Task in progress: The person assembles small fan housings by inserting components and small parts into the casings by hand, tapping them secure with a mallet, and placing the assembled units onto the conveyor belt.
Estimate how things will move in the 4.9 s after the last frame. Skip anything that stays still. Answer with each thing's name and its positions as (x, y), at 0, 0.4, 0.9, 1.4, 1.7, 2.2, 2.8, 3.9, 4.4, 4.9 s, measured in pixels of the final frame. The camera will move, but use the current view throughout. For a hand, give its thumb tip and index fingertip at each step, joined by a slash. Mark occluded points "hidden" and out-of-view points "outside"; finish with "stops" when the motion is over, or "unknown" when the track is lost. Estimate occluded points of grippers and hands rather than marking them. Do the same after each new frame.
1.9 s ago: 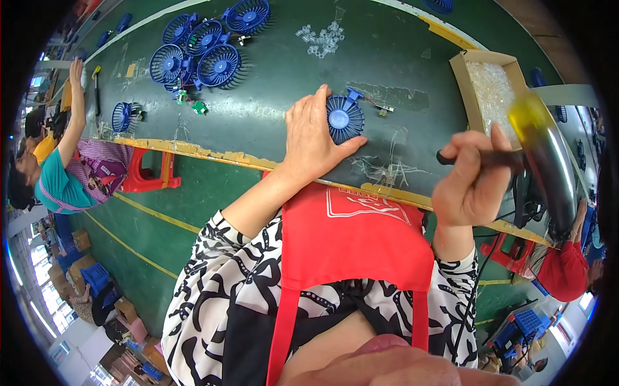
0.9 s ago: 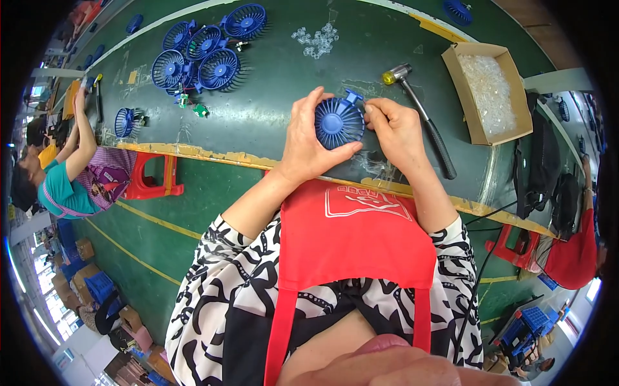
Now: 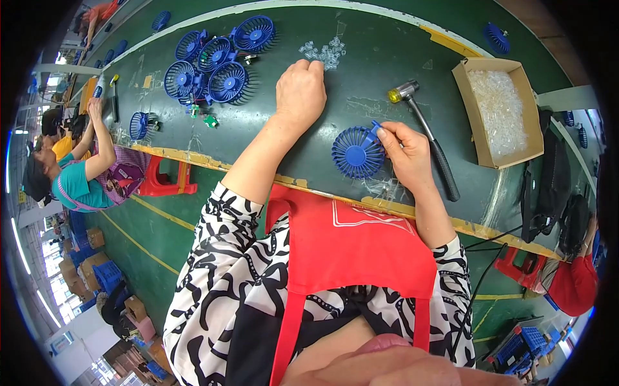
blue fan housing: (358, 152) (357, 152) (352, 180) (353, 178) (352, 165) (366, 116) (555, 83) stops
blue fan housing: (161, 20) (161, 20) (161, 20) (161, 20) (161, 20) (161, 20) (161, 20) outside (343, 103) (338, 135)
left hand: (315, 79)/(316, 76) (316, 95)/(316, 91) (342, 138)/(348, 131) (346, 140)/(351, 134) (340, 130)/(346, 122) (372, 88)/(371, 97) outside outside (356, 124)/(348, 122) (351, 143)/(349, 135)
right hand: (379, 134)/(380, 132) (378, 132)/(377, 130) (365, 140)/(358, 144) (359, 139)/(360, 142) (358, 128)/(357, 133) (393, 101)/(384, 98) (383, 109)/(378, 104) (379, 115)/(375, 108) (380, 104)/(375, 98) (369, 123)/(370, 120)

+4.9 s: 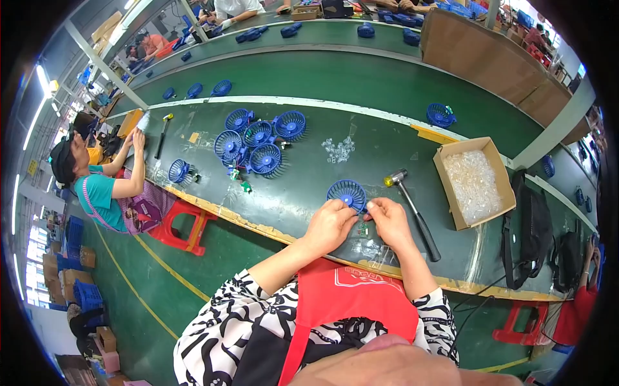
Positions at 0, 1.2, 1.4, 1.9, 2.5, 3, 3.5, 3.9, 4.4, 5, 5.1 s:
blue fan housing: (346, 198) (350, 189) (352, 188) (353, 190) (351, 229) (349, 238) (352, 219) (349, 209) (351, 212) stops
left hand: (354, 221)/(353, 214) (354, 214)/(354, 192) (355, 215)/(356, 192) (355, 215)/(358, 202) (356, 212)/(358, 211) (359, 215)/(360, 219) (369, 198)/(360, 196) (363, 227)/(345, 184) (365, 230)/(341, 184) stops
right hand: (369, 206)/(369, 205) (365, 222)/(361, 219) (365, 221)/(362, 217) (365, 221)/(364, 218) (367, 219)/(367, 217) (368, 224)/(370, 225) (405, 209)/(411, 205) (396, 207)/(403, 198) (395, 209)/(399, 194) (380, 201)/(381, 196) (374, 207)/(373, 206)

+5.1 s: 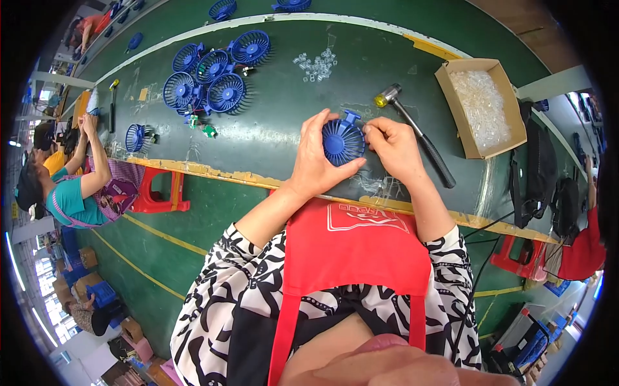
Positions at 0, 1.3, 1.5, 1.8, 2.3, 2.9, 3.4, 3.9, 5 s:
blue fan housing: (342, 141) (354, 150) (354, 151) (369, 164) (363, 171) (343, 140) outside (395, 2) (395, 2)
blue fan housing: (222, 9) (222, 9) (222, 9) (222, 9) (222, 9) (222, 9) (222, 9) outside (349, 140)
left hand: (360, 162)/(328, 109) (305, 96)/(305, 93) (327, 119)/(328, 112) (352, 124)/(356, 120) (351, 136)/(355, 131) (337, 106)/(340, 114) outside (329, 11)/(328, 7) (329, 150)/(329, 143)
right hand: (368, 129)/(366, 127) (365, 132)/(361, 131) (363, 130)/(359, 130) (379, 136)/(372, 134) (370, 141)/(365, 143) (358, 111)/(353, 112) (345, 120)/(346, 118) (336, 118)/(339, 121) (351, 115)/(349, 121)

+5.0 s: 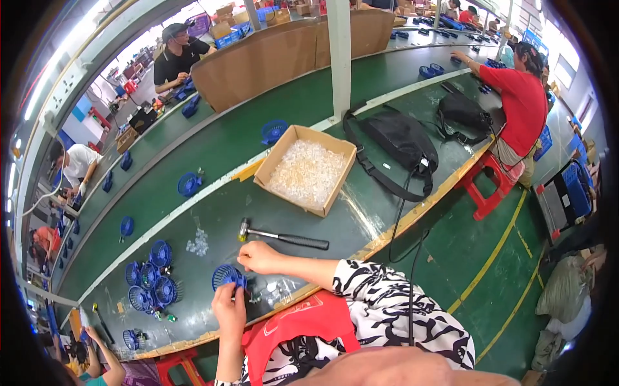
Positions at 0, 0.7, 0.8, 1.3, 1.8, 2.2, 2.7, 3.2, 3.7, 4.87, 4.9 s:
blue fan housing: (228, 279) (224, 269) (221, 270) (219, 272) (238, 269) (240, 264) (243, 261) (246, 263) (249, 262) (248, 255) (249, 256)
left hand: (239, 288)/(235, 284) (249, 280)/(239, 266) (252, 278)/(238, 264) (250, 279)/(237, 264) (244, 289)/(240, 273) (263, 291)/(244, 276) (245, 287)/(238, 275) (249, 279)/(246, 277) (253, 282)/(252, 285) (248, 278)/(250, 274) (249, 278)/(250, 274)
right hand: (236, 257)/(241, 261) (255, 278)/(255, 278) (257, 277)/(257, 276) (255, 276)/(255, 275) (271, 274)/(270, 273) (261, 274)/(256, 267) (250, 280)/(252, 271) (254, 264)/(255, 262) (252, 267)/(254, 264) (267, 272)/(262, 268) (267, 272)/(262, 269)

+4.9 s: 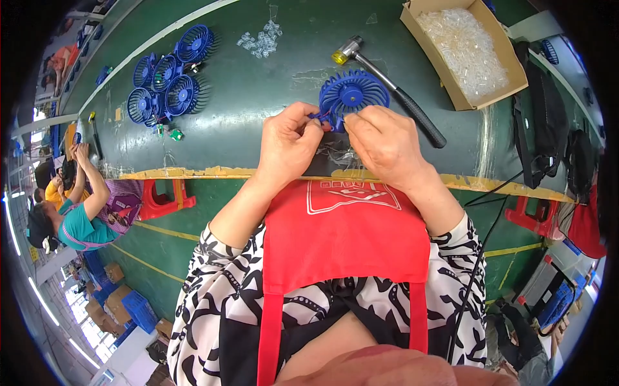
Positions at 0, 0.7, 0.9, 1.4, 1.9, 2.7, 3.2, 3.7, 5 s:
blue fan housing: (353, 98) (355, 95) (354, 96) (339, 80) (330, 99) (293, 110) (295, 134) (297, 136) (278, 151)
left hand: (317, 121)/(321, 117) (323, 135)/(330, 125) (324, 139)/(329, 130) (318, 115)/(322, 117) (317, 131)/(323, 119) (285, 109)/(286, 97) (301, 112)/(302, 114) (302, 110)/(304, 114) (288, 124)/(291, 128)
right hand: (353, 130)/(351, 123) (343, 136)/(342, 127) (340, 144)/(342, 136) (334, 127)/(328, 112) (335, 119)/(329, 116) outside outside outside (302, 124)/(306, 120)

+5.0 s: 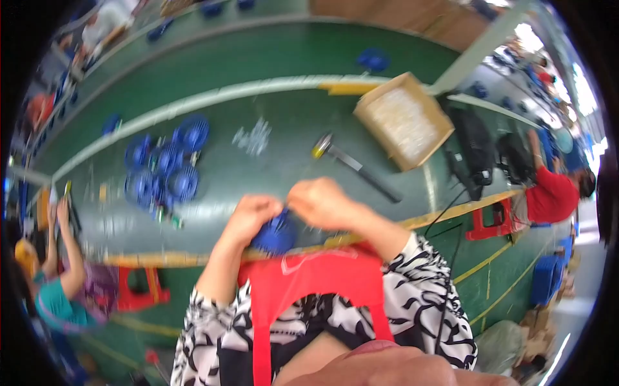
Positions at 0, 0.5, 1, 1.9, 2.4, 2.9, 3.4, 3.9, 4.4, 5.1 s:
yellow-tipped mallet with black handle: (357, 167) (357, 167) (355, 166) (328, 180) (354, 157) stops
blue fan housing: (274, 232) (286, 228) (296, 193) (292, 189) (294, 190) (311, 205) (303, 208) (300, 214) (305, 223) (306, 210)
left hand: (280, 208)/(282, 211) (285, 194)/(291, 198) (304, 163)/(290, 162) (309, 201)/(275, 165) (310, 205)/(274, 166) (295, 185)/(284, 167) (264, 154)/(261, 153) (273, 177)/(271, 174) (286, 195)/(289, 189) (296, 182)/(300, 186)
right hand: (293, 206)/(295, 203) (300, 201)/(301, 201) (349, 166)/(354, 162) (331, 181)/(327, 165) (312, 172)/(310, 168) (318, 172)/(315, 172) (321, 188)/(315, 179) (313, 190)/(311, 186) (309, 194)/(305, 192) (305, 179)/(304, 180)

